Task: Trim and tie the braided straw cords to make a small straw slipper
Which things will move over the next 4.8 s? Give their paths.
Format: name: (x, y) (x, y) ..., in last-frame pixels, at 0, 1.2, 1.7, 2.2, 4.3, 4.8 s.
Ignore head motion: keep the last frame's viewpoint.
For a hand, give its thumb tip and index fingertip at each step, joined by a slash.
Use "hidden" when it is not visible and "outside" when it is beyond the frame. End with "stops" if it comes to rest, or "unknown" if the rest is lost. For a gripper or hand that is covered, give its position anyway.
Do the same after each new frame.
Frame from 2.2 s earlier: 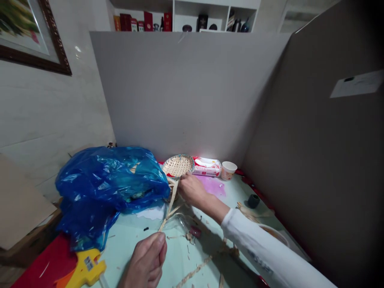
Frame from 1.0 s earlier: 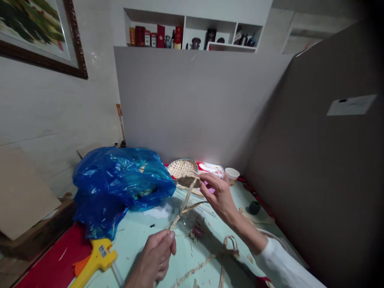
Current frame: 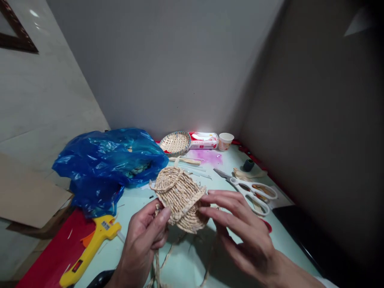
small woven straw slipper: (181, 198) (186, 206) (188, 207) (195, 214) (199, 219) (207, 153)
long braided straw cord: (157, 256) (167, 260) (168, 260) (172, 257) (162, 234) (164, 204)
left hand: (172, 206)/(173, 210) (180, 220)/(175, 230) (184, 220)/(180, 227) (184, 213)/(165, 189) (172, 216)/(166, 204) (171, 203)/(173, 197)
right hand: (220, 223)/(201, 212) (215, 205)/(214, 194) (216, 204)/(216, 196) (219, 199)/(217, 196) (223, 190)/(221, 189) (220, 144)/(219, 145)

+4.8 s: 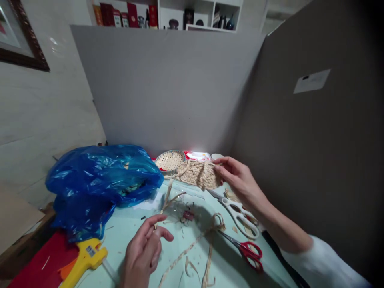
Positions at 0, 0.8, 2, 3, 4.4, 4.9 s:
small woven straw slipper: (200, 174) (173, 163) stops
long braided straw cord: (157, 224) (158, 213) (198, 231) (206, 236) (212, 234) (208, 237)
left hand: (164, 223)/(166, 217) (165, 217)/(170, 226) (201, 225)/(198, 235) (203, 218)/(204, 242) (212, 234)/(212, 251) (210, 232)/(201, 251)
right hand: (211, 166)/(211, 166) (174, 154)/(175, 151) (208, 229)/(211, 238) (209, 237)/(211, 251) (222, 221)/(224, 227) (214, 233)/(207, 237)

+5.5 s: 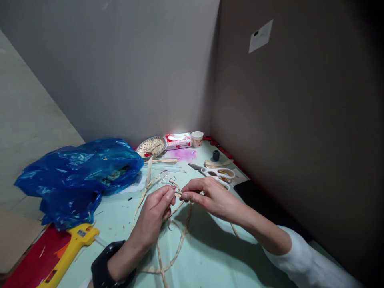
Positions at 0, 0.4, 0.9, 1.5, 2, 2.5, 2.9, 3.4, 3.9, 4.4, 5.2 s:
left hand: (176, 187)/(172, 204) (181, 192)/(179, 208) (180, 192)/(177, 212) (178, 191)/(178, 198) (177, 195)/(179, 201) (175, 194)/(182, 199) (176, 195)/(185, 195) (180, 195)/(184, 184) (182, 194)/(187, 182) (182, 194)/(184, 190) (179, 191)/(183, 189)
right hand: (181, 195)/(181, 203) (179, 200)/(179, 203) (184, 201)/(184, 212) (187, 196)/(191, 208) (184, 195)/(185, 207) (176, 196)/(177, 208) (177, 195)/(178, 205) (179, 186)/(178, 195) (180, 182)/(180, 190) (184, 179)/(185, 188) (184, 181)/(185, 189)

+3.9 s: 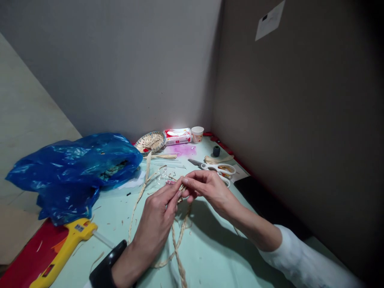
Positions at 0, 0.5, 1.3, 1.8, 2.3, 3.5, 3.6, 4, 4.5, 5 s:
left hand: (181, 190)/(187, 178) (182, 189)/(184, 186) (179, 187)/(182, 185) (178, 188)/(187, 187) (178, 187)/(184, 184) (177, 187)/(185, 191) stops
right hand: (180, 178)/(180, 186) (184, 174)/(185, 184) (184, 176)/(185, 184) (179, 186)/(181, 189) (180, 183)/(182, 189) (178, 183)/(182, 189) stops

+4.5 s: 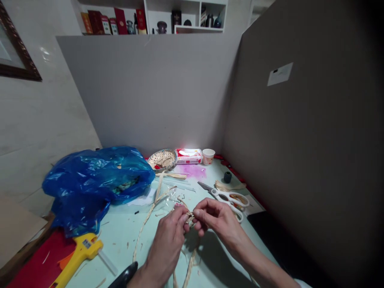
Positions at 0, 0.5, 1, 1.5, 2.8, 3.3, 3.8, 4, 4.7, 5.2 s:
long braided straw cord: (191, 218) (191, 219) (193, 223) (190, 219) (190, 224) (195, 219) (199, 217) (198, 216) (195, 217) (194, 226)
left hand: (189, 211)/(195, 219) (190, 212)/(195, 220) (192, 217)/(197, 228) (191, 213)/(191, 210) (189, 211)/(188, 215) (198, 204)/(196, 202) (203, 201)/(197, 202) (199, 200)/(195, 198) (198, 199)/(193, 193) (198, 223)/(196, 216)
right hand: (193, 207)/(195, 217) (193, 208)/(195, 216) (195, 219)/(194, 227) (193, 221)/(195, 231) (193, 211)/(185, 211) (198, 206)/(190, 202) (198, 207)/(191, 206) (198, 207)/(191, 207) (194, 212)/(193, 222) (194, 213)/(195, 228)

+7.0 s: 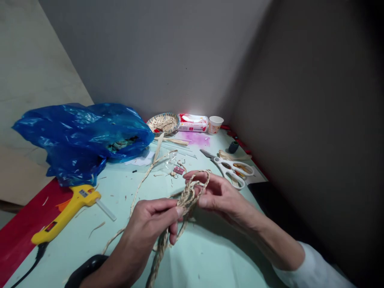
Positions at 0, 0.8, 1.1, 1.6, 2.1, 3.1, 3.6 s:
long braided straw cord: (187, 200) (183, 200) (185, 198) (187, 197) (187, 199) (192, 194) (182, 189)
left hand: (185, 206)/(183, 222) (186, 203)/(187, 212) (186, 205)/(184, 210) (186, 205)/(185, 208) (184, 201)/(183, 206) (194, 197)/(191, 199) (185, 186)/(180, 189)
right hand: (195, 200)/(187, 179) (187, 193)/(186, 190) (188, 191)/(191, 190) (191, 188)/(192, 188) (191, 189)/(192, 189) (192, 183)/(192, 185) (190, 183)/(189, 183)

